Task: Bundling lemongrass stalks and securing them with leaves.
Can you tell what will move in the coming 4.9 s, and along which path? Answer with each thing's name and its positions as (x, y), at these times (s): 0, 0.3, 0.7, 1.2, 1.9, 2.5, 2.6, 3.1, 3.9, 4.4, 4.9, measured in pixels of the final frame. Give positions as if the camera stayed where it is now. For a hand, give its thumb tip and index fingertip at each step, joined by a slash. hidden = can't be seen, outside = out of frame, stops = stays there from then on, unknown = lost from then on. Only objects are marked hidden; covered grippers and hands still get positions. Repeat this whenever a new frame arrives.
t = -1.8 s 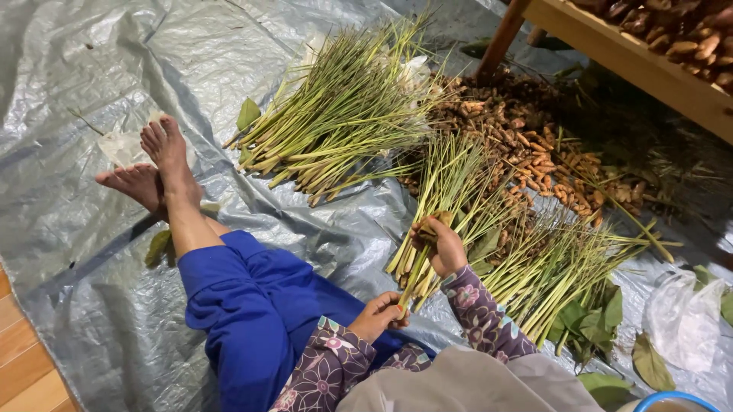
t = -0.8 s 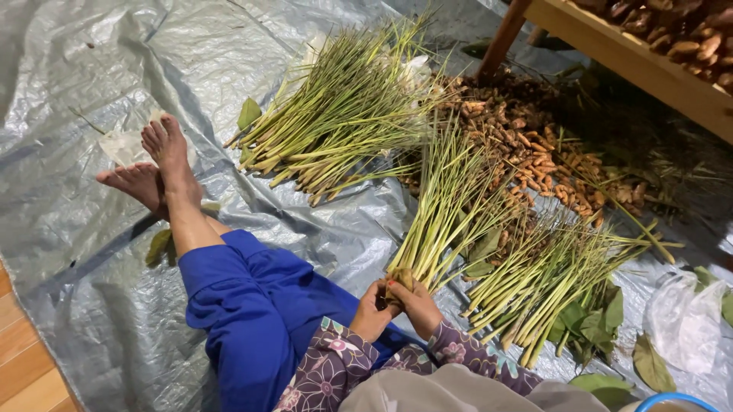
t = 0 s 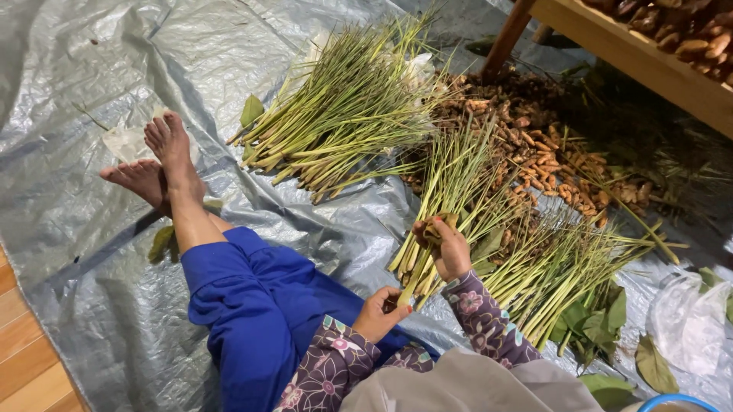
crumpled brownish-yellow rag: (434, 231) (426, 245) (416, 268) (436, 232) (475, 189) (508, 148) (519, 137) (438, 262) (448, 267) (546, 319) (542, 312)
green lemongrass stalk: (436, 225) (434, 219) (435, 230) (443, 223) (450, 225) (456, 231) (457, 230) (424, 220) (460, 230) hidden hidden
left hand: (410, 309)/(405, 299) (404, 301)/(403, 293) (405, 305)/(404, 298) (400, 304)/(401, 301) (398, 312)/(393, 307) (399, 314)/(396, 308) (400, 313)/(397, 309) (397, 301)/(398, 302) (399, 300)/(395, 283) (392, 292)/(391, 279) (397, 292)/(394, 281)
right hand: (436, 220)/(430, 221) (441, 226)/(423, 229) (411, 260)/(406, 261) (436, 221)/(430, 222) (476, 177)/(469, 178) (509, 138)/(501, 137) (519, 130)/(510, 122) (435, 250)/(421, 265) (437, 267)/(447, 266) (534, 316)/(538, 320) (531, 314)/(537, 323)

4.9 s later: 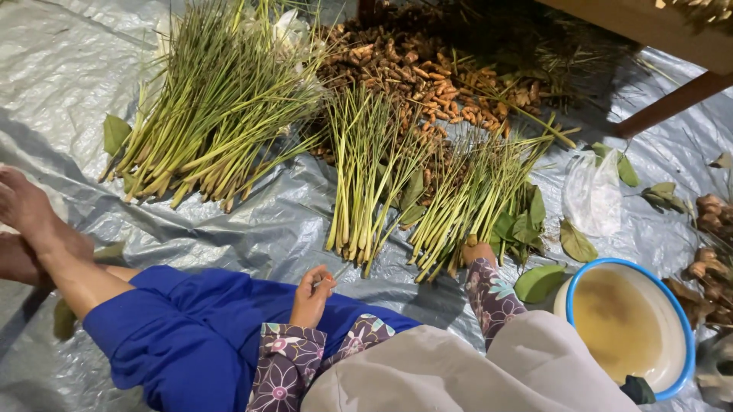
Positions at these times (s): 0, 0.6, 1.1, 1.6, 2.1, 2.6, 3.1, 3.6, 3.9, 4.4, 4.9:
crumpled brownish-yellow rag: (472, 240) (401, 241) (333, 265) (310, 282) (316, 270) (322, 248) (317, 232) (315, 224) (314, 243) (307, 269) (310, 248)
pale green lemongrass stalk: hidden (432, 198) (357, 210) (329, 217) (326, 211) (320, 204) (320, 208) (314, 210) (307, 203) (296, 208) (305, 208)
left hand: (329, 278)/(324, 268) (326, 280)/(323, 271) (330, 285)/(331, 278) (320, 284)/(321, 277) (323, 287)/(326, 287) (327, 290)/(329, 280) (324, 292)/(328, 283) (325, 295)/(330, 287) (317, 287)/(320, 279) stops
right hand: (463, 246)/(472, 251) (396, 223)/(400, 226) (317, 267)/(324, 272) (276, 282)/(290, 285) (302, 267)/(300, 268) (309, 234)/(313, 244) (307, 221)/(307, 226) (311, 203)/(309, 205) (318, 218)/(309, 227) (301, 267)/(297, 271) (301, 248)/(300, 252)

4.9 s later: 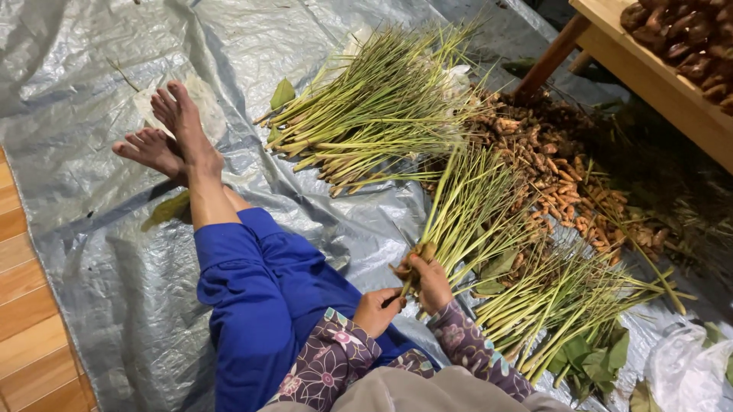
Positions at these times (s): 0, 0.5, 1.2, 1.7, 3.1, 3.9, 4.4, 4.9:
crumpled brownish-yellow rag: (418, 261) (435, 245) (422, 254) (440, 238) (407, 282) (421, 259) (429, 249) (446, 233)
pale green lemongrass stalk: (432, 225) (443, 230) (427, 249) (436, 252) (423, 247) (427, 247) (428, 253) (433, 259)
left hand: (404, 301)/(410, 290) (408, 307)/(411, 300) (405, 300)/(407, 298) (409, 306)/(410, 305) (399, 298)/(398, 293) (401, 296)/(402, 298) (405, 302)/(405, 301) (408, 305)/(408, 309)
right hand: (411, 257)/(408, 260) (431, 236)/(428, 238) (416, 245)/(414, 245) (435, 228)/(436, 227) (397, 287)/(393, 285) (420, 251)/(416, 250) (428, 240)/(426, 238) (449, 225)/(444, 222)

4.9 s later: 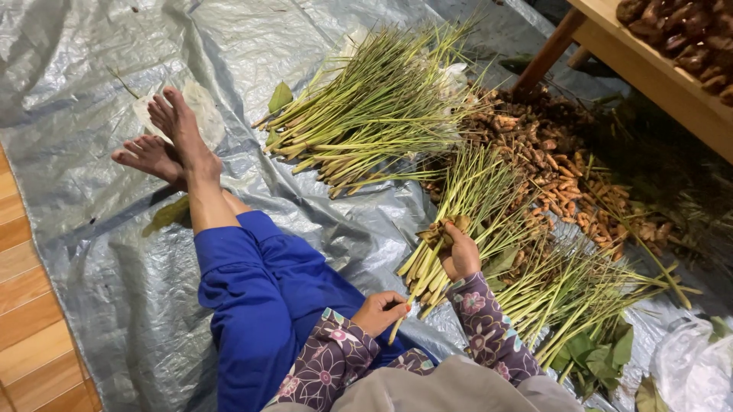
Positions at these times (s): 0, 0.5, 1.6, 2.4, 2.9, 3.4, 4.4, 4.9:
crumpled brownish-yellow rag: (446, 232) (424, 264) (427, 242) (400, 273) (405, 270) (430, 238) (403, 273) (425, 244)
pale green lemongrass stalk: (433, 259) (405, 248) (424, 254) (411, 240) (417, 241) (430, 235) (420, 228) (433, 228)
left hand: (409, 306)/(408, 309) (396, 290)/(398, 289) (404, 301)/(404, 298) (391, 286)/(396, 288) (400, 297)/(405, 294) (401, 303)/(405, 293) (404, 297)/(403, 290) (402, 304)/(402, 296)
right hand: (449, 224)/(443, 222) (441, 247)/(425, 248) (430, 233)/(428, 230) (404, 252)/(394, 259) (399, 263)/(398, 263) (429, 231)/(426, 228) (400, 269)/(398, 267) (424, 234)/(421, 232)

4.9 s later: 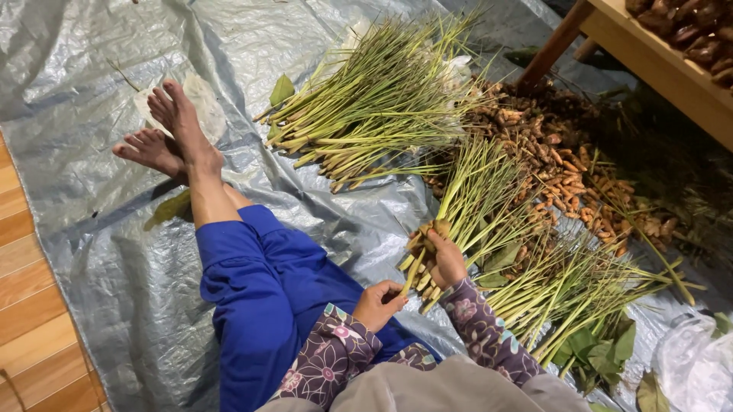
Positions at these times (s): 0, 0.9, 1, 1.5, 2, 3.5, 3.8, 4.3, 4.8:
crumpled brownish-yellow rag: (428, 239) (406, 267) (415, 256) (434, 231) (409, 254) (404, 272) (414, 256) (437, 232) (440, 222)
pale green lemongrass stalk: (438, 223) (420, 221) (428, 222) (439, 223) (412, 243) (417, 247) (418, 251) (426, 260) (427, 258)
right hand: (428, 229)/(425, 227) (402, 265)/(402, 271) (408, 254)/(408, 252) (427, 229)/(428, 225) (402, 255)/(401, 250) (399, 273)/(399, 271) (409, 253)/(410, 252) (437, 226)/(437, 224) (447, 210)/(445, 210)

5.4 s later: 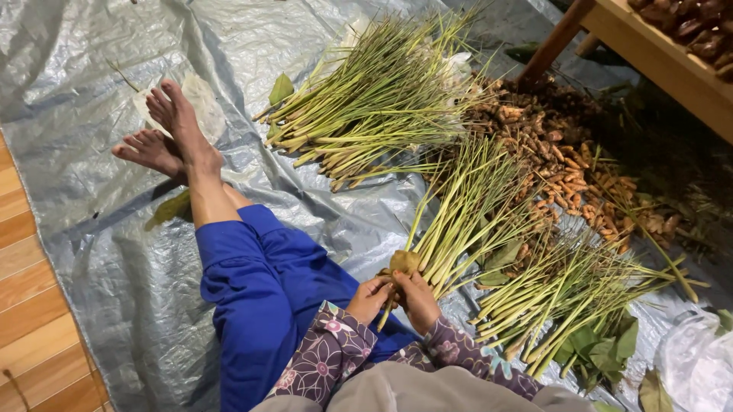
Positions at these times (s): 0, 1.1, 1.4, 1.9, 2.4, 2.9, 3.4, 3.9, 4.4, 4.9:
crumpled brownish-yellow rag: (402, 267) (451, 219) (445, 233) (404, 264) (427, 240) (454, 223) (403, 270) (416, 252) (449, 229) (435, 246)
pale green lemongrass stalk: (410, 243) (429, 252) (415, 243) (414, 238) (425, 246) (429, 249) (406, 240) (418, 246) (430, 250) (408, 242)
left hand: (395, 286)/(400, 282) (398, 302)/(401, 303) (395, 288)/(399, 290) (391, 283)/(398, 286) (398, 291)/(404, 295) (401, 292)/(404, 297) (386, 281)/(395, 289) (396, 289)/(402, 300) (401, 295)/(406, 308) (390, 282)/(399, 290)
right hand: (396, 269)/(396, 272) (457, 215)/(453, 213) (463, 230)/(449, 224) (396, 267)/(397, 269) (423, 236)/(423, 236) (464, 213)/(457, 216) (391, 273)/(384, 283) (410, 246)/(407, 252) (450, 220)/(439, 222) (437, 241)/(444, 229)

